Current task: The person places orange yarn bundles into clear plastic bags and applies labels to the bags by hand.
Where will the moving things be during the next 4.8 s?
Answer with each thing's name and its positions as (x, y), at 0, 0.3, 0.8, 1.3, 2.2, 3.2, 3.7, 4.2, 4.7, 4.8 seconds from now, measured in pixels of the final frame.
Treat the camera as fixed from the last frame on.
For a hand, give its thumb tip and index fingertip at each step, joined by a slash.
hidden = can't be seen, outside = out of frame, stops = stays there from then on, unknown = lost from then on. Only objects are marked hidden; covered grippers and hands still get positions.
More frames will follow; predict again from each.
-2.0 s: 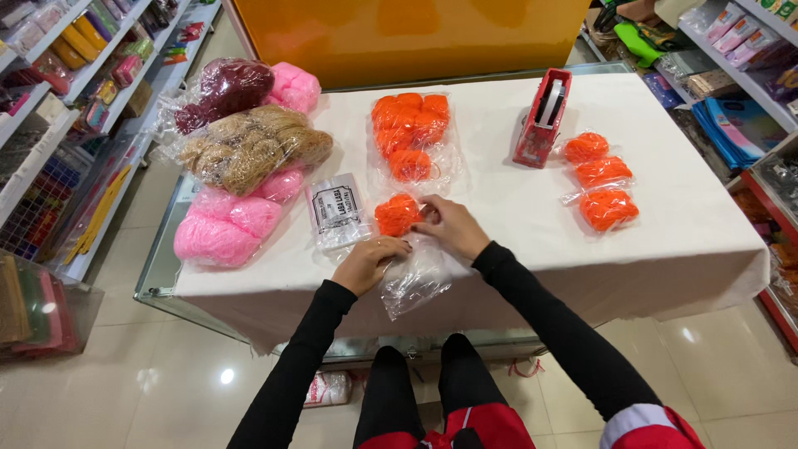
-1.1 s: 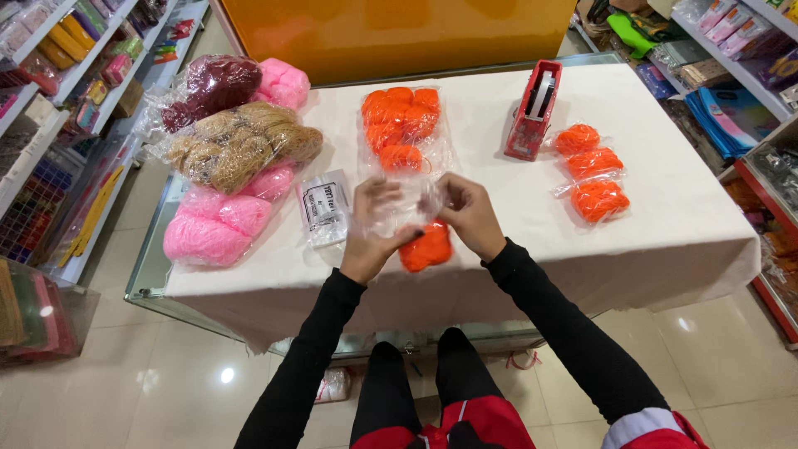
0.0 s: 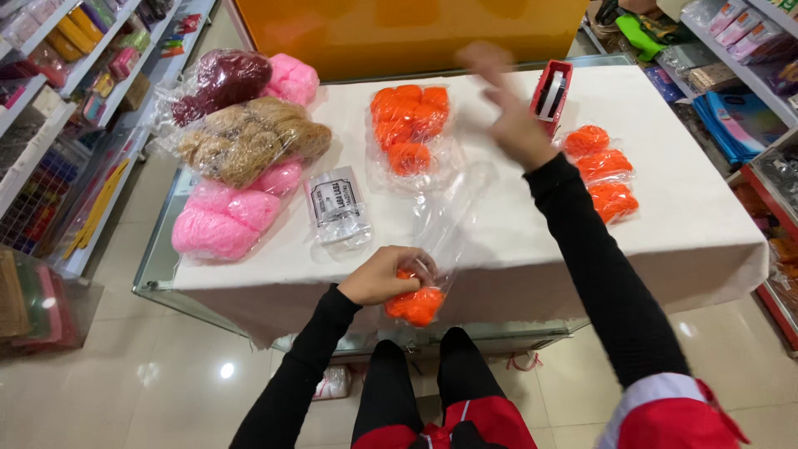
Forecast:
orange yarn bundle in clear plastic bag: (415, 301) (394, 301) (404, 232) (419, 238) (423, 249) (447, 269) (426, 238) (428, 239) (427, 245) (420, 248)
left hand: (416, 289)/(435, 276) (409, 290)/(427, 281) (390, 220)/(401, 209) (414, 225)/(417, 190) (419, 227)/(412, 218) (448, 246)/(439, 240) (411, 205)/(404, 198) (391, 215)/(393, 202) (427, 227)/(417, 200) (422, 233)/(419, 214)
right hand: (457, 126)/(472, 85) (464, 143)/(447, 138) (477, 203)/(478, 206) (429, 228)/(425, 211) (424, 189)/(447, 140) (415, 85)/(424, 49) (424, 209)/(422, 172) (447, 211)/(435, 169) (478, 175)/(475, 170) (486, 171)/(487, 169)

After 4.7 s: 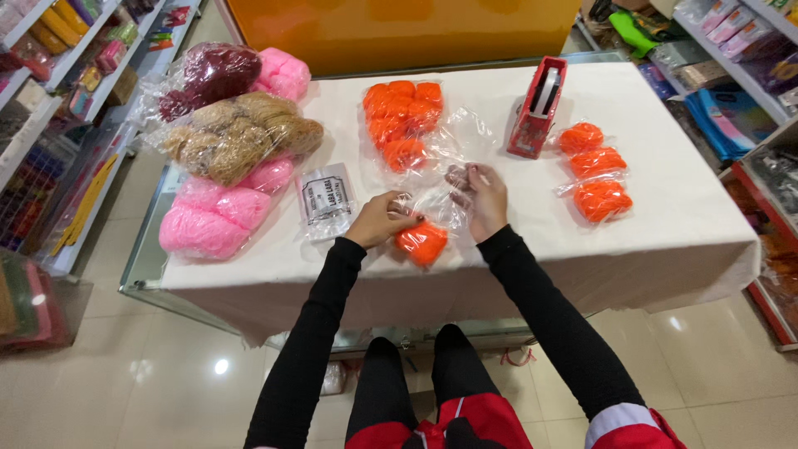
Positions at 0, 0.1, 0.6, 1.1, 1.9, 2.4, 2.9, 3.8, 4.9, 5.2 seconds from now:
orange yarn bundle in clear plastic bag: (421, 242) (414, 245) (406, 244) (409, 239) (405, 236) stops
left hand: (421, 224)/(411, 197) (416, 230)/(413, 210) (416, 224)/(415, 205) (390, 229)/(393, 217) (389, 254)/(402, 243) (401, 254)/(412, 237) (409, 272)/(410, 244) (402, 255)/(405, 242) stops
right hand: (473, 171)/(469, 166) (481, 167)/(482, 165) (426, 227)/(429, 204) (425, 245)/(426, 218) (493, 212)/(488, 211) (423, 254)/(416, 209) (496, 245)/(524, 189) (518, 118)/(543, 121) (525, 146)/(527, 152) (484, 153)/(472, 150)

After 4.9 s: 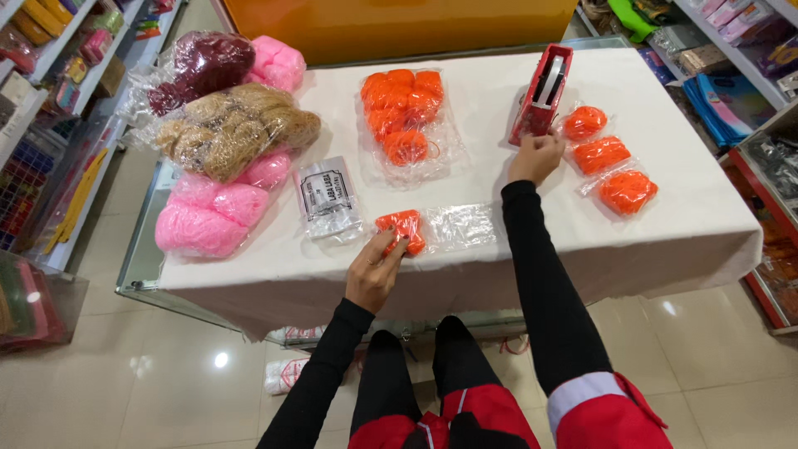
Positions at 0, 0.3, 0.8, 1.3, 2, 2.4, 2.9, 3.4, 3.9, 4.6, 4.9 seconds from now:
orange yarn bundle in clear plastic bag: (401, 232) (405, 232) (401, 233) (400, 234) (402, 213) (381, 190) (378, 179) (376, 185) (378, 187) (376, 189) (373, 193)
left hand: (402, 251)/(407, 240) (406, 251)/(410, 242) (403, 254)/(406, 244) (406, 254)/(407, 240) (382, 226)/(403, 208) (404, 285)/(427, 235) (438, 335)/(461, 323) (394, 271)/(426, 259) (381, 252)/(376, 232) (398, 263)/(398, 247) (403, 269)/(400, 250)
right hand: (529, 138)/(531, 144) (489, 147)/(477, 143) (414, 229)/(396, 197) (409, 229)/(396, 203) (471, 234)/(456, 226) (406, 211)/(385, 197) (394, 201)/(371, 190) (429, 214)/(386, 207) (409, 246)/(409, 245) (402, 178)/(385, 172) (378, 173)/(358, 158)

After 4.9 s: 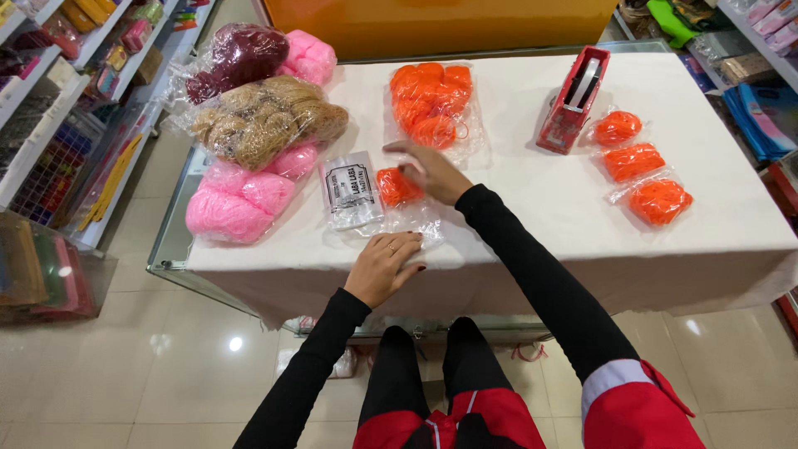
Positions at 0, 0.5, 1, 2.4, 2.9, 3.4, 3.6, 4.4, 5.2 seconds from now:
orange yarn bundle in clear plastic bag: (398, 187) (401, 185) (406, 186) (407, 190) (408, 194) (408, 195) (406, 197) (412, 199) (418, 198)
left hand: (423, 265)/(421, 245) (413, 266)/(410, 240) (403, 233)/(408, 224) (413, 241)/(405, 225) (404, 222)/(406, 219) (410, 227)/(406, 224) (406, 223)/(407, 214) (405, 213)/(401, 214) (404, 214)/(408, 204)
right hand: (404, 167)/(385, 151) (436, 265)/(433, 244) (437, 222)/(430, 226) (432, 222)/(435, 217) (435, 212)/(432, 210) (431, 214)/(433, 215) (428, 215)/(425, 210) (431, 210)/(437, 211) (442, 189)/(441, 169)

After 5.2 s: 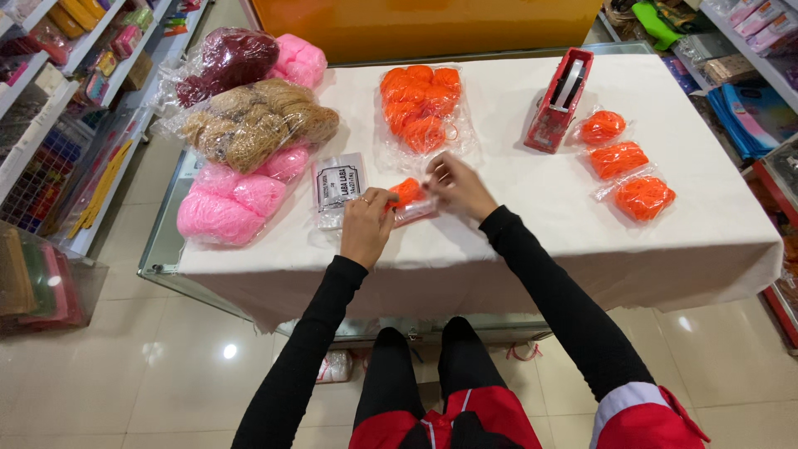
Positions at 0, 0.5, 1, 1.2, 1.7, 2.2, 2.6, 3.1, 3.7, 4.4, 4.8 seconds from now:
orange yarn bundle in clear plastic bag: (407, 197) (413, 198) (410, 197) (412, 198) (400, 204) (406, 211) (405, 204) (405, 195) (417, 191) (421, 218) (424, 226)
left hand: (393, 213)/(397, 203) (400, 216)/(402, 217) (398, 215)/(401, 215) (400, 214)/(402, 215) (399, 214)/(400, 213) (396, 214)/(399, 208) (407, 223)/(408, 223) (413, 209)/(397, 175) (420, 210)/(412, 183) (419, 202)/(420, 170) (410, 203)/(414, 201)
right hand: (430, 188)/(429, 168) (552, 101)/(557, 104) (544, 129)/(546, 134) (541, 146)/(544, 144) (422, 196)/(375, 183) (412, 199)/(381, 186) (418, 211)/(378, 169) (431, 216)/(392, 170) (437, 203)/(396, 149) (431, 212)/(423, 190) (427, 207)/(422, 198)

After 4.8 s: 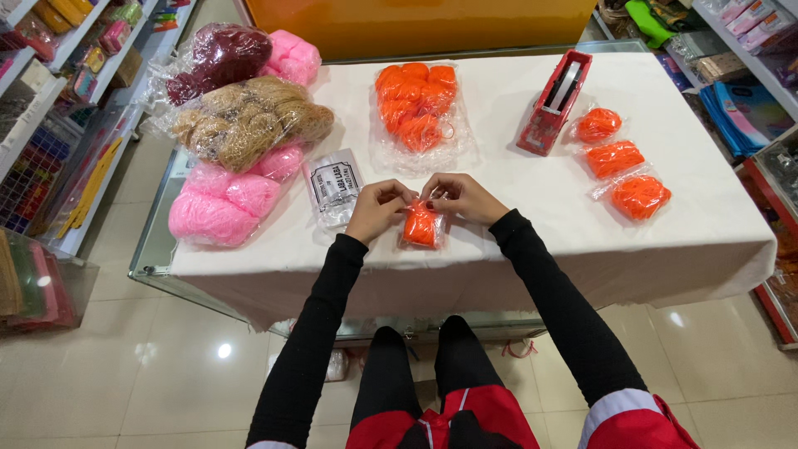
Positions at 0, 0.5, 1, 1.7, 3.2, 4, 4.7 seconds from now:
left hand: (407, 202)/(412, 199) (405, 196)/(411, 185) (402, 209)/(410, 203) (396, 209)/(404, 205) (399, 199)/(392, 190) (400, 203)/(390, 196) (401, 204)/(391, 198)
right hand: (425, 206)/(420, 197) (425, 204)/(418, 198) (429, 212)/(422, 199) (418, 208)/(414, 203) (542, 120)/(574, 102) (573, 99)/(576, 102) (477, 150)/(468, 143)

